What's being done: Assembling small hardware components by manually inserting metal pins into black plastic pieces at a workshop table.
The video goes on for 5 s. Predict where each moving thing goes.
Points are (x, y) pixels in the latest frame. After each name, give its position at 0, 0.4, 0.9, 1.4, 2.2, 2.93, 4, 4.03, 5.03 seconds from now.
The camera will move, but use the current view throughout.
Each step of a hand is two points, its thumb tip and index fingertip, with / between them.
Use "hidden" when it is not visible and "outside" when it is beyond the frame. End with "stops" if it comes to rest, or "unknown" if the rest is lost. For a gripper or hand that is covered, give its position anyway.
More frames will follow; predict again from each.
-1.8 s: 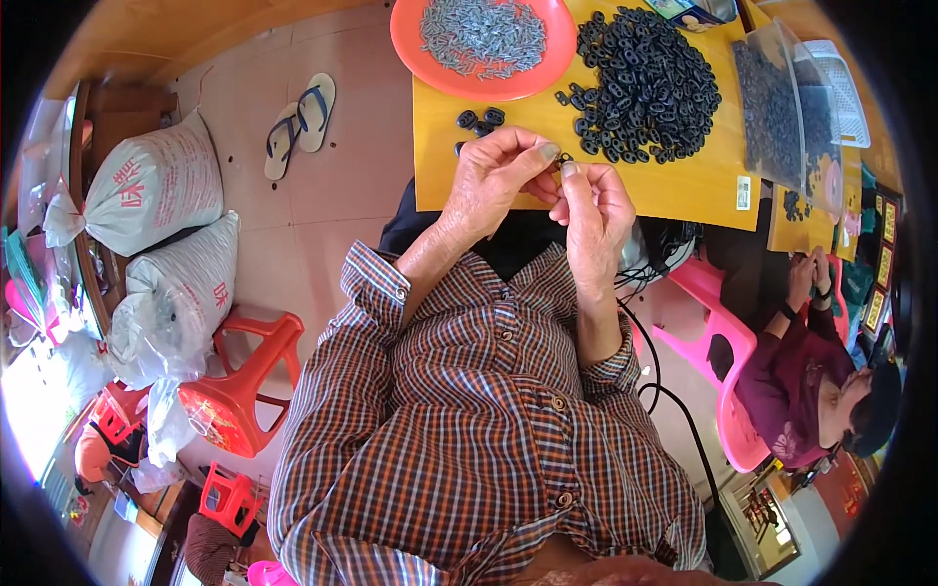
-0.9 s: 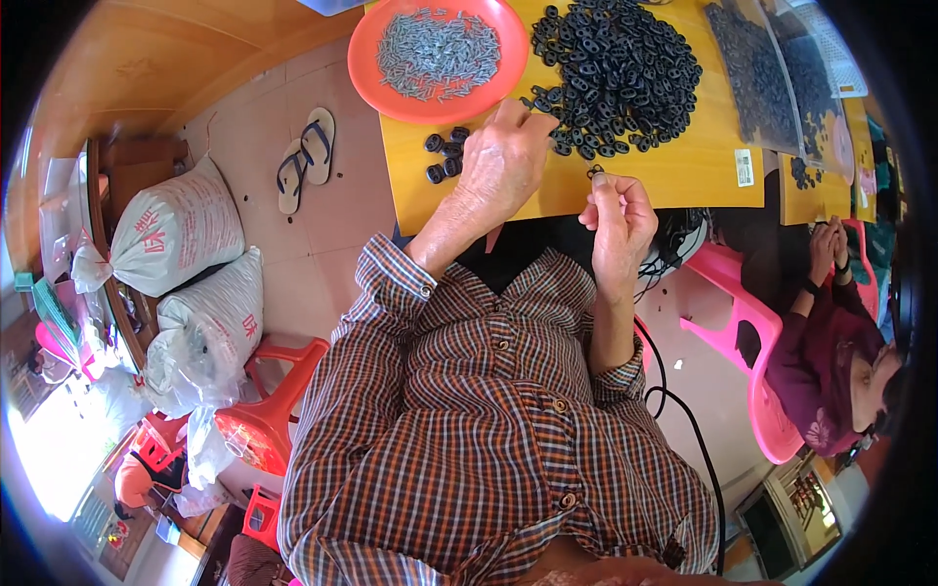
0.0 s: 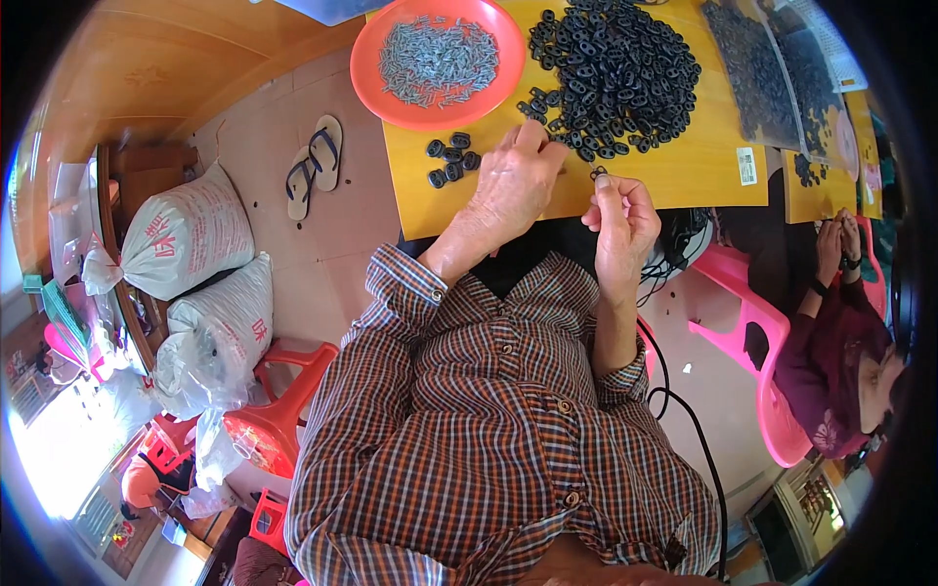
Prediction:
black plastic piece: (599, 173) (602, 177) (595, 172) (581, 175) (586, 171) (585, 173) (567, 176) stops
black plastic piece: hidden (574, 160) (564, 176) (565, 174) (561, 166) (554, 161) stops
right hand: (606, 181)/(598, 186) (610, 183)/(602, 188) (607, 182)/(597, 181) (590, 183)/(584, 183) (598, 178)/(589, 176) (599, 177)/(588, 182) (577, 180)/(571, 188) stops

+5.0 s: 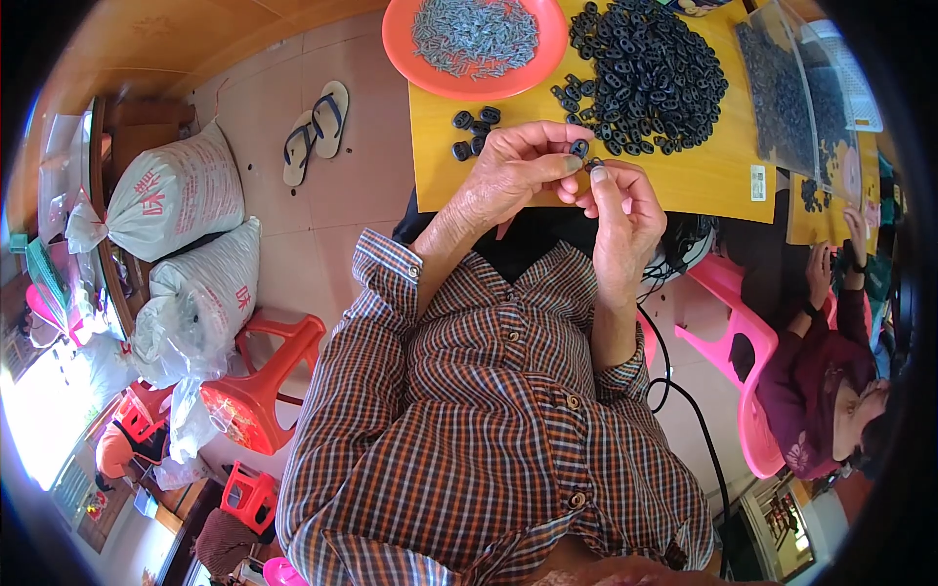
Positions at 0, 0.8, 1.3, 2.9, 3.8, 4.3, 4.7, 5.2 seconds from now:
black plastic piece: (594, 166) (589, 166) (589, 166) hidden (578, 165) (577, 173) (579, 173) (572, 163)
black plastic piece: (579, 149) (579, 155) (579, 155) (576, 155) (574, 161) (574, 170) (576, 170) (570, 160)
left hand: (571, 161)/(587, 137) (572, 168)/(584, 146) (572, 168)/(585, 146) (570, 168)/(581, 147) (566, 171)/(581, 151) (567, 177)/(579, 162) (571, 180)/(584, 168) (561, 170)/(575, 147)

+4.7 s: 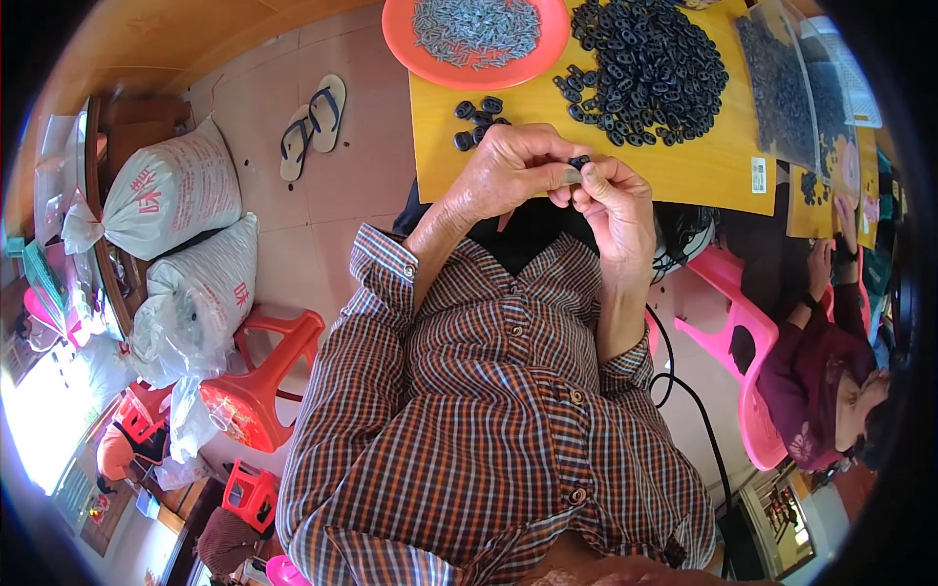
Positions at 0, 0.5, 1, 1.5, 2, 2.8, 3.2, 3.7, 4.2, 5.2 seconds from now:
left hand: (574, 171)/(586, 158) (564, 161)/(578, 137) (570, 170)/(583, 141) (574, 182)/(592, 154) (580, 184)/(589, 161) (570, 185)/(583, 158) (575, 183)/(584, 161) (559, 166)/(576, 141) (563, 170)/(578, 142) (570, 179)/(583, 151)
right hand: (590, 166)/(586, 176) (596, 161)/(581, 153) (592, 173)/(596, 143) (597, 179)/(597, 165) (604, 171)/(595, 174) (606, 173)/(588, 174) (599, 170)/(592, 176) (584, 174)/(584, 148) (587, 174)/(593, 148) (588, 180)/(593, 157)

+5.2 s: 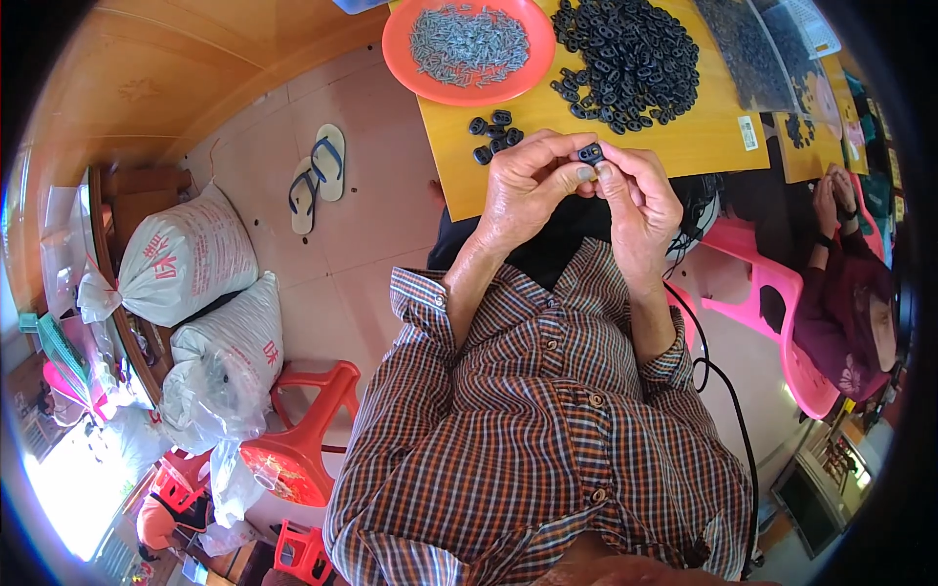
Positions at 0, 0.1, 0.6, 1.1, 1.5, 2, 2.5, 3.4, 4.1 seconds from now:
black plastic piece: hidden hidden hidden hidden hidden (598, 119) (568, 147) (563, 145) (572, 159)
left hand: (587, 171)/(593, 143) (586, 172)/(591, 140) (560, 153)/(565, 138) (498, 136)/(498, 122) (499, 136)/(496, 122) (507, 128)/(502, 117) (550, 138)/(561, 160) (551, 143)/(554, 145) (559, 159)/(561, 149)
right hand: (604, 167)/(604, 145) (604, 169)/(606, 145) (599, 171)/(598, 155) (628, 151)/(631, 140) (601, 127)/(603, 114) (610, 122)/(604, 119) (584, 150)/(584, 139) (571, 158)/(565, 157) (584, 156)/(580, 171)

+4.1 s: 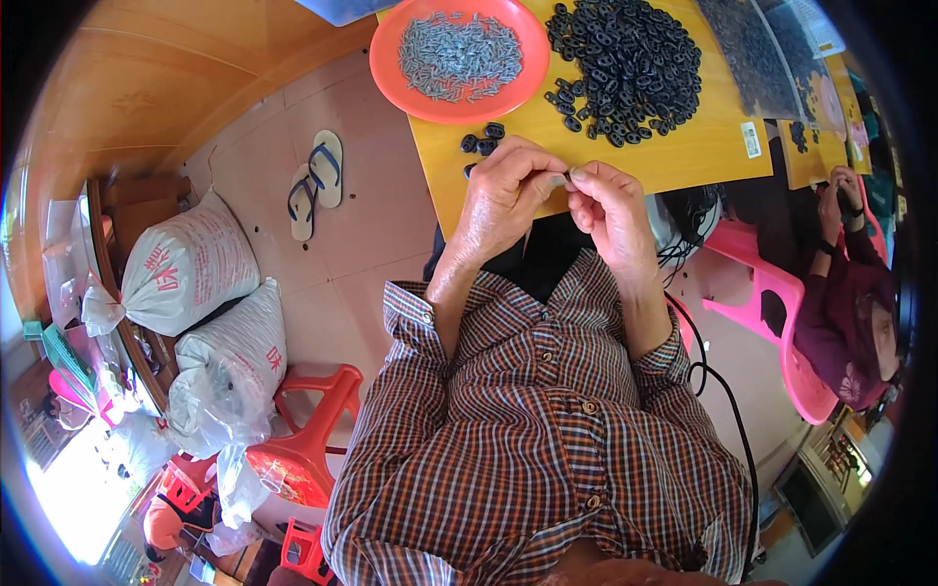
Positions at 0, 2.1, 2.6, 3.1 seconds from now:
black plastic piece: (567, 176) hidden (559, 157) hidden
left hand: (554, 176)/(556, 165) (520, 130)/(491, 91) (495, 126)/(462, 99) (493, 128)/(462, 102)

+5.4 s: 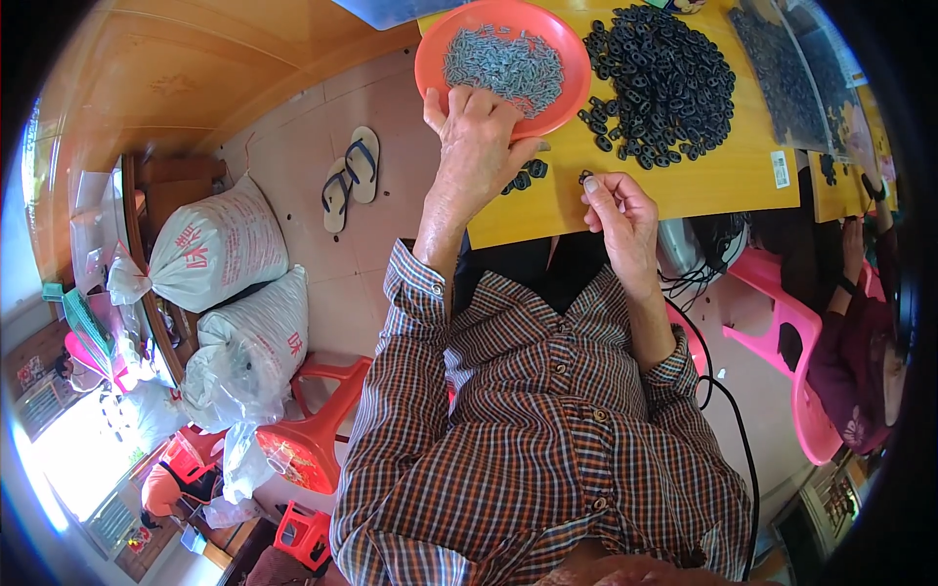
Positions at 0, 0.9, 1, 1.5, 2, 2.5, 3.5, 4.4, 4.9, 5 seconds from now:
left hand: (535, 146)/(517, 120) (497, 119)/(493, 116) (500, 117)/(498, 112) (515, 128)/(510, 117) (505, 138)/(503, 127) (499, 142)/(493, 130) (509, 138)/(511, 125) (515, 141)/(516, 136) (544, 156)/(541, 147) (553, 162)/(553, 152)

